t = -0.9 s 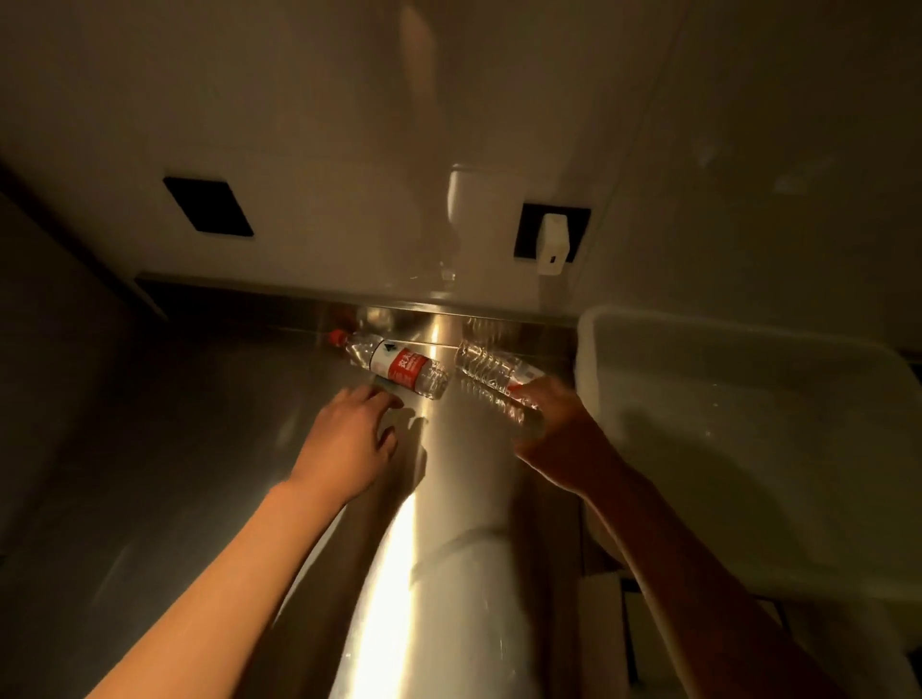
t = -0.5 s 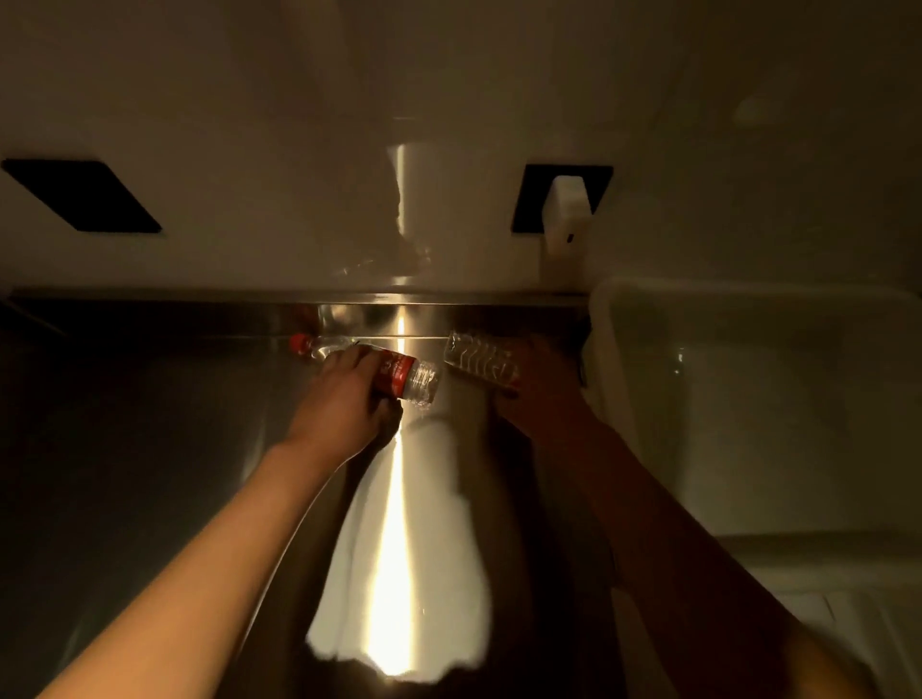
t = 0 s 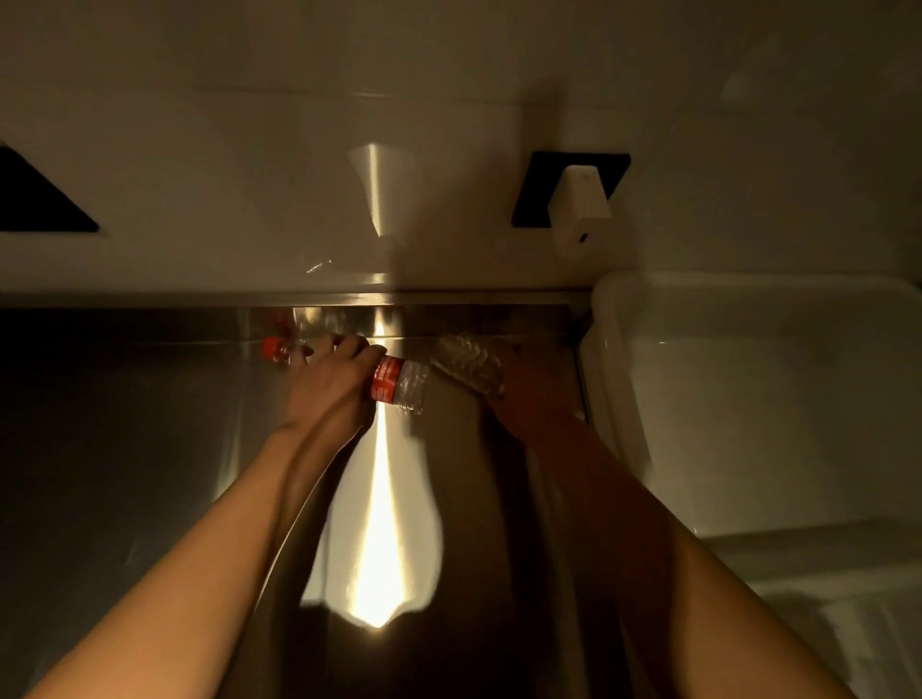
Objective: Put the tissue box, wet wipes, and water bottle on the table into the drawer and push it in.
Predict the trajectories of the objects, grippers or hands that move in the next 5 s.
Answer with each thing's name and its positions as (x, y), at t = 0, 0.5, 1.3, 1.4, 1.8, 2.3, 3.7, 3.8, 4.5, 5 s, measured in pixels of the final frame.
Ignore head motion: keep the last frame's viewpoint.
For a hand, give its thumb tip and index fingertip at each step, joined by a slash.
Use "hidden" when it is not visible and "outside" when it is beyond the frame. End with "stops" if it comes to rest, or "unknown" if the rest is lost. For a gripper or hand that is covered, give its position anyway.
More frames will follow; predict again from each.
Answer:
clear water bottle with red cap and red label: (353, 370) (319, 413) (567, 485) (646, 515) (778, 601) (800, 655) (833, 671) (843, 679) (809, 679) (809, 679)
clear ribbed plastic water bottle: (487, 373) (469, 395) (789, 484) (855, 532) outside outside outside stops
left hand: (366, 403)/(380, 357) (362, 445)/(349, 382) (625, 551)/(625, 446) (710, 587)/(709, 478) (865, 682)/(868, 572) outside/(892, 637) outside/(888, 678) outside/(900, 688) outside outside
right hand: (493, 381)/(495, 343) (478, 419)/(478, 366) (803, 546)/(829, 445) (881, 594)/(909, 493) outside outside outside outside outside outside

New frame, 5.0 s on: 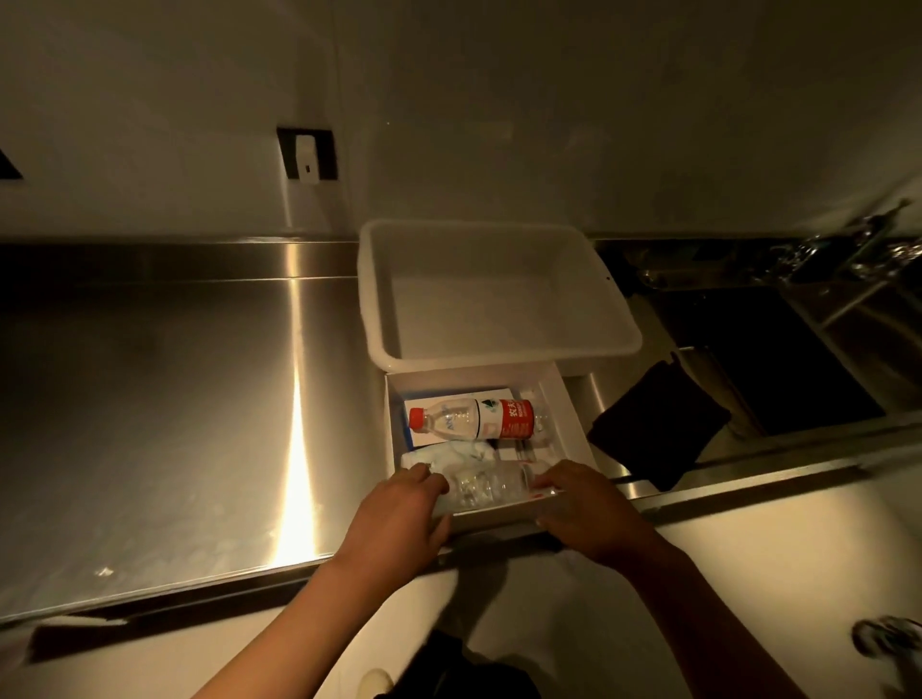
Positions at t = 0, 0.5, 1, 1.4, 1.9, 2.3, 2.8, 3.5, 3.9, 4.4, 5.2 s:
clear water bottle with red cap and red label: (477, 419) (477, 419) (477, 419) (476, 419) (480, 427) (478, 428) (461, 370) (485, 249) (480, 236) (460, 258) (458, 252)
clear ribbed plastic water bottle: (493, 484) (493, 484) (493, 484) (498, 487) (500, 498) (500, 510) (475, 458) (493, 302) (491, 274) (473, 290) (470, 302)
small white rectangular drawer box: (486, 442) (486, 445) (483, 445) (479, 446) (482, 455) (481, 464) (462, 404) (486, 279) (482, 259) (464, 275) (459, 284)
left hand: (454, 512)/(453, 481) (453, 533)/(450, 506) (449, 553)/(451, 521) (451, 547)/(448, 520) (452, 556)/(449, 530) (453, 581)/(443, 556) (410, 521)/(398, 506) (435, 331)/(429, 316) (447, 306)/(443, 284) (431, 322)/(430, 302) (432, 328)/(431, 310)
right hand: (532, 517)/(531, 485) (552, 521)/(543, 490) (557, 516)/(551, 492) (554, 527)/(548, 493) (550, 531)/(551, 508) (560, 546)/(561, 520) (551, 487)/(555, 479) (562, 335)/(568, 323) (551, 300)/(551, 287) (527, 312)/(522, 299) (518, 318)/(511, 309)

